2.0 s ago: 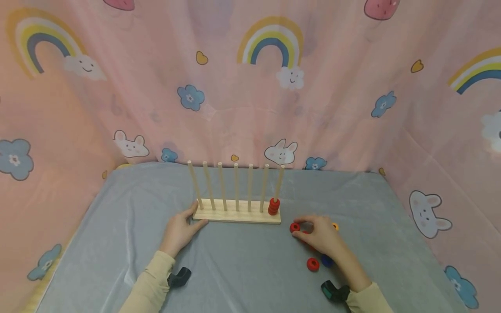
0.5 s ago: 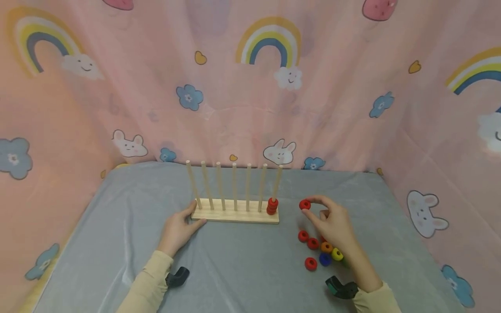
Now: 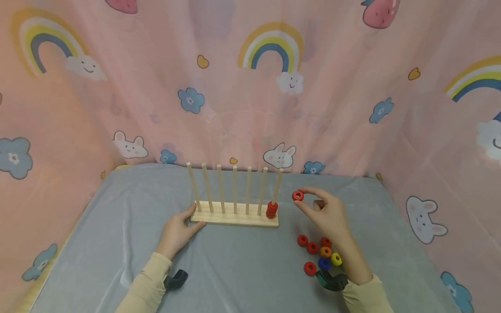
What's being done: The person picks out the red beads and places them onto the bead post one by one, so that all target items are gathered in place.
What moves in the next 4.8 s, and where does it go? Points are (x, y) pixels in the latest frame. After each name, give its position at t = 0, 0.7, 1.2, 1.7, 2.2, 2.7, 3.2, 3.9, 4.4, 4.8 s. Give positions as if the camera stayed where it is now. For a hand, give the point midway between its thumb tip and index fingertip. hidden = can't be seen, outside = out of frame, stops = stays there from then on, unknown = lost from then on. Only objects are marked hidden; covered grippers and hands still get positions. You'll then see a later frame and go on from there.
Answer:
red wooden bead: (297, 196) (293, 169) (290, 169) (286, 167) (281, 168) (281, 170) (280, 170) (280, 171) (280, 171) (274, 201)
right hand: (303, 195) (298, 169) (296, 168) (292, 168) (287, 169) stops

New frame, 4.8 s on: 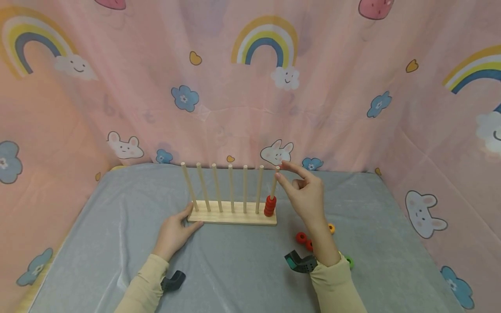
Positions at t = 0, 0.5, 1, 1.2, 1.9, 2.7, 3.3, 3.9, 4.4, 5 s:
red wooden bead: (301, 237) (301, 237) (301, 237) (301, 237) (301, 237) (302, 238) (304, 235) (306, 212) (296, 187) (288, 166)
right hand: (284, 169) (284, 169) (298, 177) (308, 185) (308, 231) (307, 239) (310, 234) (311, 213) (301, 188) (293, 165)

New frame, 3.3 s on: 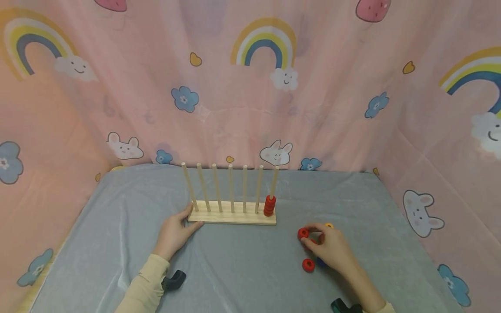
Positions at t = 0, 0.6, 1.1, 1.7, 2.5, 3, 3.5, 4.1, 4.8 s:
red wooden bead: (303, 234) (305, 211) (295, 186) (287, 166) (278, 166) stops
right hand: (309, 234) (310, 212) (300, 188) (292, 165) (284, 167) stops

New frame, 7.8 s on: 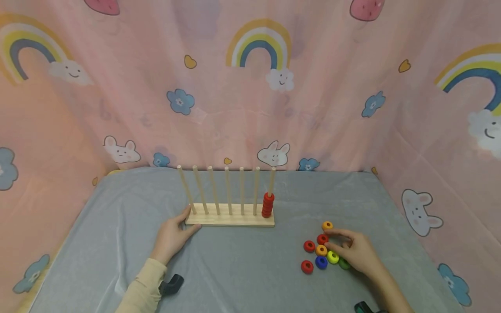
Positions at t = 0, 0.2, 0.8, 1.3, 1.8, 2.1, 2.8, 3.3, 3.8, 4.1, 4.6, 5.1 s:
red wooden bead: (323, 239) (323, 239) (323, 240) (326, 237) (328, 227) (320, 215) (296, 186) (285, 169) (280, 168) (275, 168) stops
right hand: (330, 238) (329, 238) (329, 238) (331, 236) (331, 225) (325, 216) (303, 188) (292, 170) (287, 169) (283, 169) (280, 168) (279, 171)

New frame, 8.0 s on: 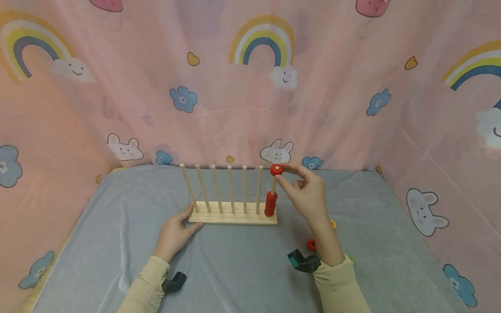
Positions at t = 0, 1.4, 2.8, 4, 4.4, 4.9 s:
red wooden bead: (276, 170) (273, 191) stops
right hand: (284, 171) (317, 186) (326, 238) (317, 243) (320, 241) (324, 236)

